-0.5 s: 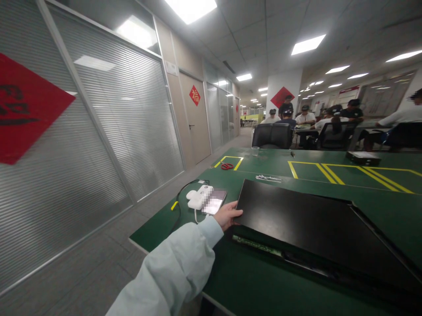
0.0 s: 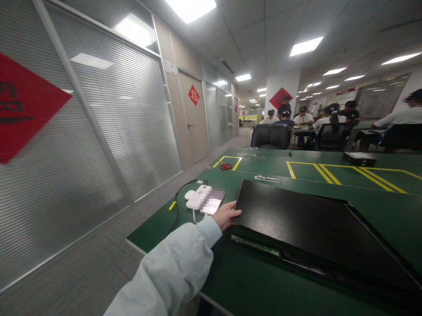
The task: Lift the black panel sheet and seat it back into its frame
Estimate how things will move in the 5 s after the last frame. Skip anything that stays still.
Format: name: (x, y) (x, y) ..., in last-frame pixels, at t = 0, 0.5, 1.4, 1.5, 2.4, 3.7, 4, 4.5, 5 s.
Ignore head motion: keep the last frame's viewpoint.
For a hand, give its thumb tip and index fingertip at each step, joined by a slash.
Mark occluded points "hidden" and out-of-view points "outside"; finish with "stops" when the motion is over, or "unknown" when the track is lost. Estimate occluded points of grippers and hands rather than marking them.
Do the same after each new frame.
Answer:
black panel sheet: (307, 223) (298, 217) (290, 215) (292, 215) (292, 217) stops
left hand: (244, 214)/(246, 203) (243, 212)/(243, 203) (244, 213)/(243, 201) (245, 214)/(243, 201) (244, 216)/(240, 205) (244, 229)/(245, 212) (244, 237)/(247, 224) (242, 233)/(247, 223) (244, 225)/(245, 210)

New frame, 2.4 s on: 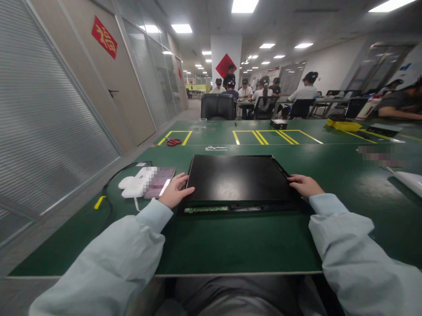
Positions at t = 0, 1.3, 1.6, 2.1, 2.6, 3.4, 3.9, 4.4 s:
left hand: (196, 188)/(192, 179) (198, 200)/(197, 184) (198, 207)/(199, 195) (195, 204)/(200, 194) (197, 196)/(197, 182) (189, 184)/(183, 166) (187, 182)/(181, 169) (192, 180)/(187, 170)

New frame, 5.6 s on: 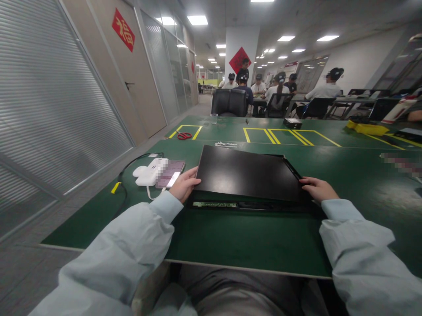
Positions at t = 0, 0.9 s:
right hand: (302, 186)/(298, 183) (302, 179)/(307, 177)

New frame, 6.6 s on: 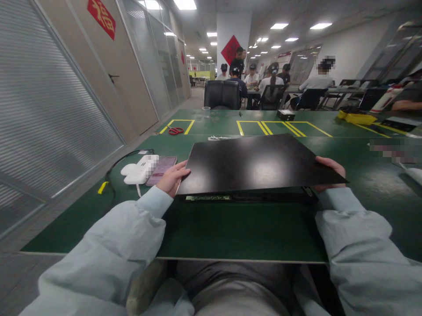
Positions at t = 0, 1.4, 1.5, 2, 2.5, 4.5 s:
black panel sheet: (249, 164) (240, 167) stops
left hand: (192, 170)/(194, 161) (194, 169)/(191, 162) (195, 171)/(192, 164) (194, 173)/(195, 170) (197, 171)/(195, 170) unknown
right hand: (313, 159)/(315, 155) (304, 162)/(303, 158) (301, 164)/(297, 163) (295, 166)/(293, 167) (295, 169)/(291, 170) (295, 175)/(292, 174)

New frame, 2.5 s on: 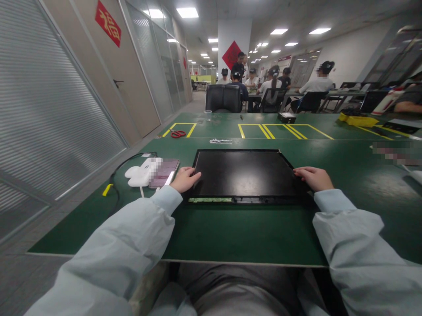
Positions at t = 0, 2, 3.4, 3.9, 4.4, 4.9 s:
right hand: (297, 171)/(293, 172) (297, 177)/(294, 176) (187, 267)/(195, 240) (273, 176)/(269, 178) (296, 179)/(292, 173) (295, 179)/(290, 175)

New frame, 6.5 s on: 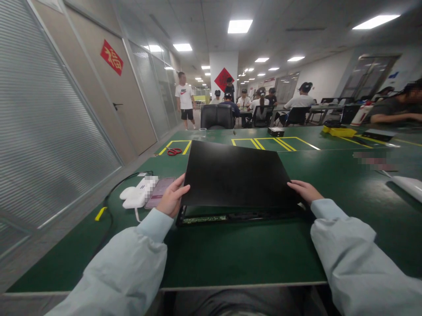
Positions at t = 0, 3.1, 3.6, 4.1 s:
black panel sheet: (237, 176) (272, 166) (252, 179) (231, 181)
left hand: (193, 186)/(194, 172) (190, 185)/(187, 179) (190, 188)/(195, 180) (182, 183)/(186, 174)

